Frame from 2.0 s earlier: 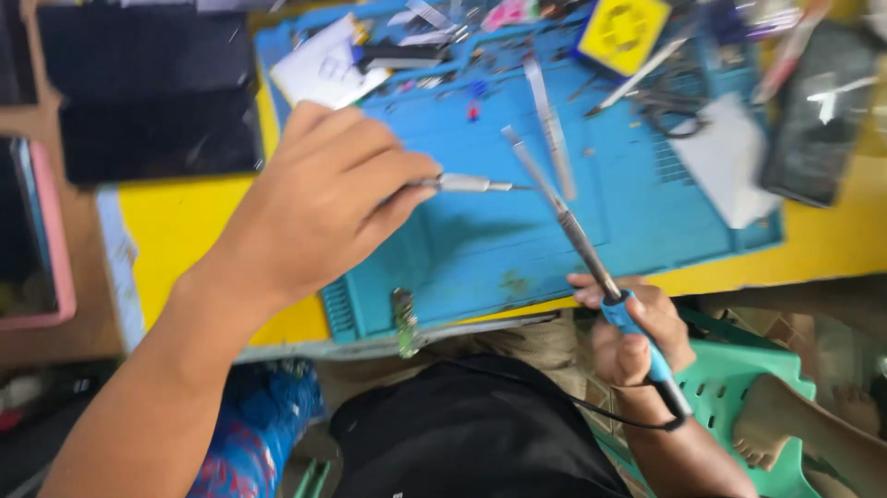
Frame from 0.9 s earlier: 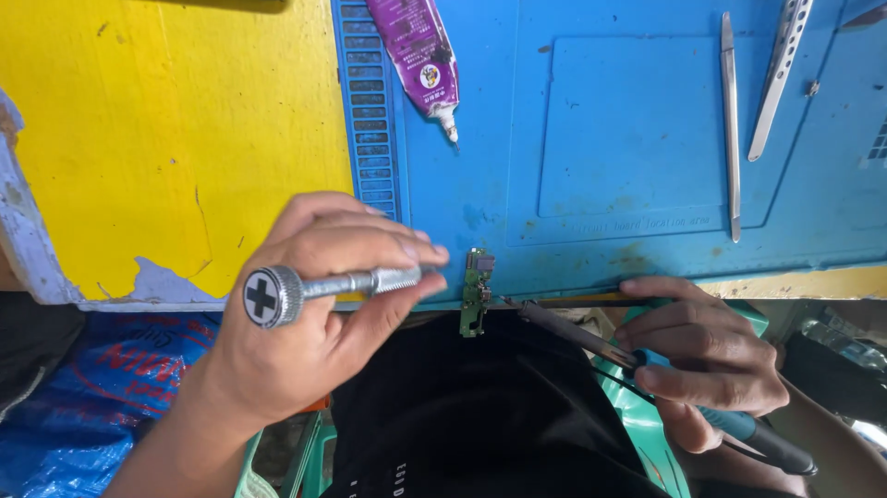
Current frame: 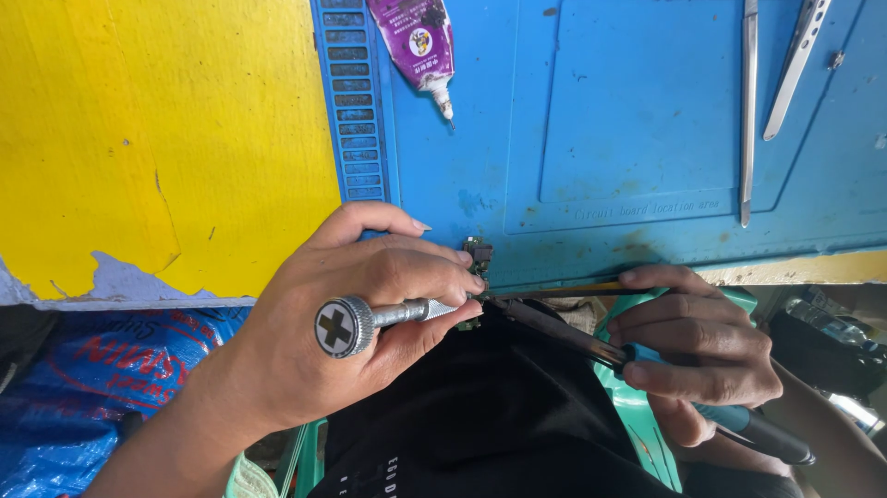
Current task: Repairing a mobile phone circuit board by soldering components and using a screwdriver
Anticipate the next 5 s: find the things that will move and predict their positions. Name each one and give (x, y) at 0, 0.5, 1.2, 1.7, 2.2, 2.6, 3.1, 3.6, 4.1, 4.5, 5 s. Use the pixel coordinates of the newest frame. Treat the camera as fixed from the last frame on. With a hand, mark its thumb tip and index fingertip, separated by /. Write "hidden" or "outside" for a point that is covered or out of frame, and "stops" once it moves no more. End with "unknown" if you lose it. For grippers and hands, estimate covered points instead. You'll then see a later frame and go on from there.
right hand: (669, 381)/(625, 376) (666, 415)/(621, 374) (666, 393)/(622, 370) (664, 395)/(619, 372) (665, 410)/(617, 372) (662, 387)/(618, 367) (672, 401)/(621, 365) (684, 404)/(628, 364) (674, 389)/(624, 367) (662, 372)/(622, 363) (662, 376)/(621, 360)

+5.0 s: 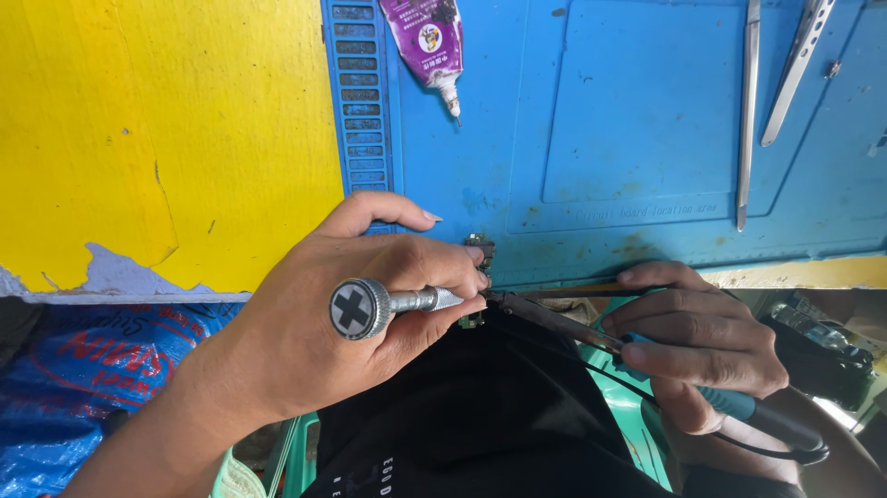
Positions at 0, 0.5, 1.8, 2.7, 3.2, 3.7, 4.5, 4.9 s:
right hand: (665, 375)/(623, 360) (673, 396)/(623, 361) (668, 382)/(629, 364) (666, 372)/(628, 364) (676, 394)/(627, 363) (669, 398)/(623, 364) (672, 410)/(620, 364) (660, 373)/(621, 360)

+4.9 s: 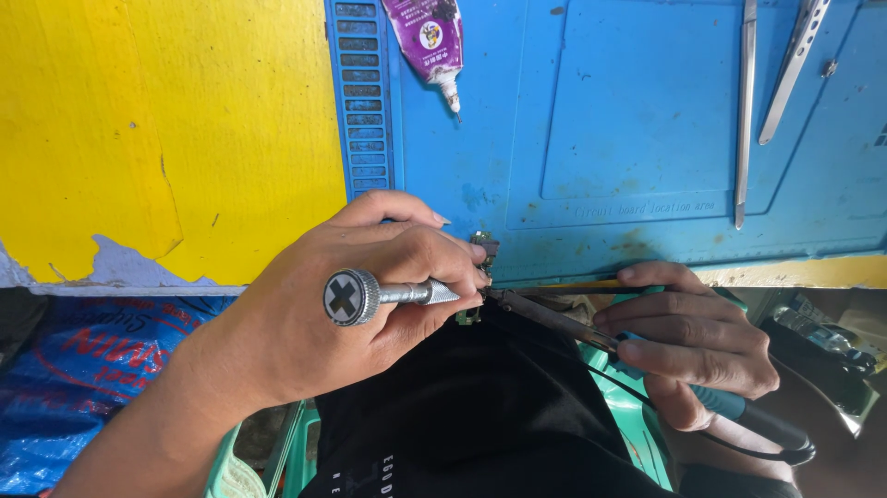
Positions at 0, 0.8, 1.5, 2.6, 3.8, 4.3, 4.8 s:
blue-handled soldering iron: (622, 347) (657, 363) (625, 363) (617, 356) stops
right hand: (659, 369)/(620, 356) (700, 392)/(672, 361) (652, 431)/(612, 396) (646, 420)/(604, 382) (658, 415)/(610, 379) (648, 412)/(606, 380) (648, 415)/(606, 380)

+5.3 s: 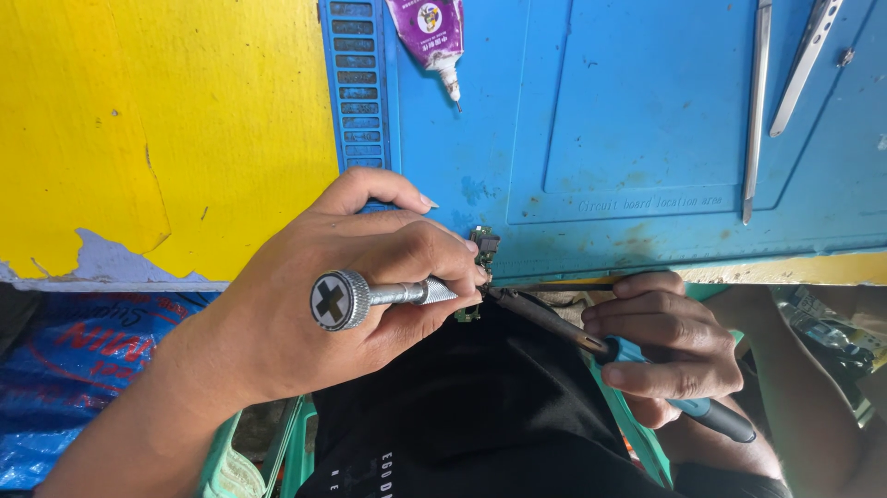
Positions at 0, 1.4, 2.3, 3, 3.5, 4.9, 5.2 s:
silver precision screwdriver: (407, 292) (407, 293) (406, 293) (405, 293) (407, 294) (405, 300) (404, 314)
blue-handled soldering iron: (614, 351) (613, 350) (617, 352) (630, 358) (624, 353) (617, 288) (597, 298)
left hand: (474, 300)/(454, 288) (477, 300)/(456, 288) (477, 305)/(460, 291) (475, 304)/(457, 289) (476, 304)/(458, 289) (462, 329)/(446, 310) (469, 329)/(449, 314)
right hand: (647, 417)/(603, 376) (645, 411)/(602, 373) (653, 407)/(609, 372) (680, 411)/(624, 373) (658, 411)/(616, 372) (513, 345)/(570, 358) (516, 341)/(553, 362)

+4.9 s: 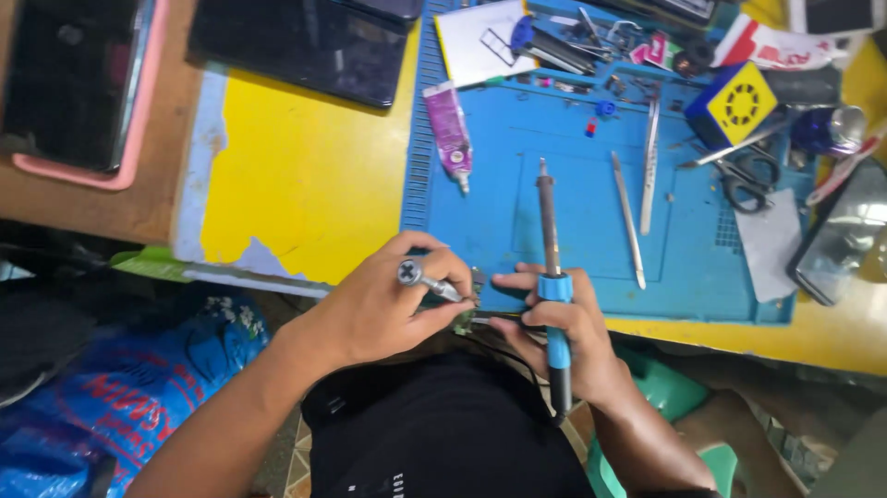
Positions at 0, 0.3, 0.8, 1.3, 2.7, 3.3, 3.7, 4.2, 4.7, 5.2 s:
silver precision screwdriver: (437, 285) (435, 293) (397, 280) (455, 351) (375, 300) (428, 288) (448, 289) (330, 235) (434, 274) (430, 278)
blue-handled soldering iron: (554, 284) (543, 284) (526, 268) (533, 263) (565, 298) (636, 312) (600, 329) (562, 340) stops
small green circuit board: (471, 296) (471, 296) (469, 303) (473, 292) (429, 254) (465, 256) (483, 256) stops
left hand: (467, 309)/(460, 290) (471, 310)/(462, 291) (438, 297)/(441, 288) (461, 321)/(455, 329) (403, 273)/(398, 243) (456, 263)/(440, 250) (469, 269)/(457, 258) (376, 242)/(357, 221) (474, 275)/(461, 248) (473, 272)/(459, 251)
right hand: (497, 330)/(529, 320) (500, 320)/(519, 317) (496, 310)/(504, 302) (502, 303)/(506, 293) (516, 326)/(533, 324) (594, 343)/(599, 334) (610, 363)/(613, 331) (572, 362)/(555, 353) (571, 361)/(553, 352) (566, 367)/(547, 351)

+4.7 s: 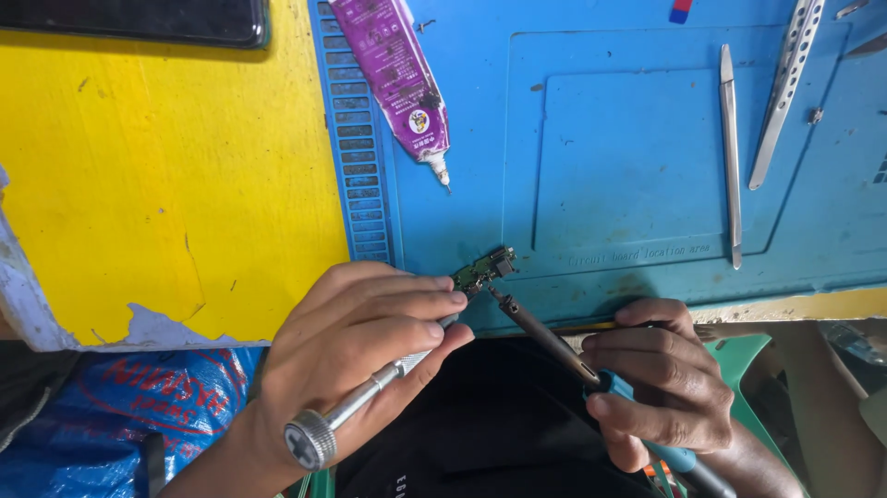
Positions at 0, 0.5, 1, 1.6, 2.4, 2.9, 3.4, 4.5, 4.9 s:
silver precision screwdriver: (391, 372) (388, 368) (388, 370) (390, 370) (387, 369) (380, 394) (382, 412) stops
blue-handled soldering iron: (603, 387) (595, 380) (591, 381) (586, 378) (588, 383) (585, 379) (593, 383) (599, 390) (588, 381)
left hand: (463, 338)/(429, 331) (463, 323)/(430, 320) (459, 316)/(445, 324) (463, 313)/(438, 325) (460, 315)/(428, 324) (465, 321)/(428, 344) (468, 335)/(441, 342) (469, 327)/(434, 350) (470, 329)/(436, 347)
right hand: (619, 429)/(591, 405) (611, 436)/(583, 401) (605, 439)/(573, 403) (593, 428)/(559, 405) (597, 426)/(569, 409) (591, 414)/(563, 407) (602, 429)/(572, 410) (613, 443)/(580, 415) (601, 436)/(571, 406)

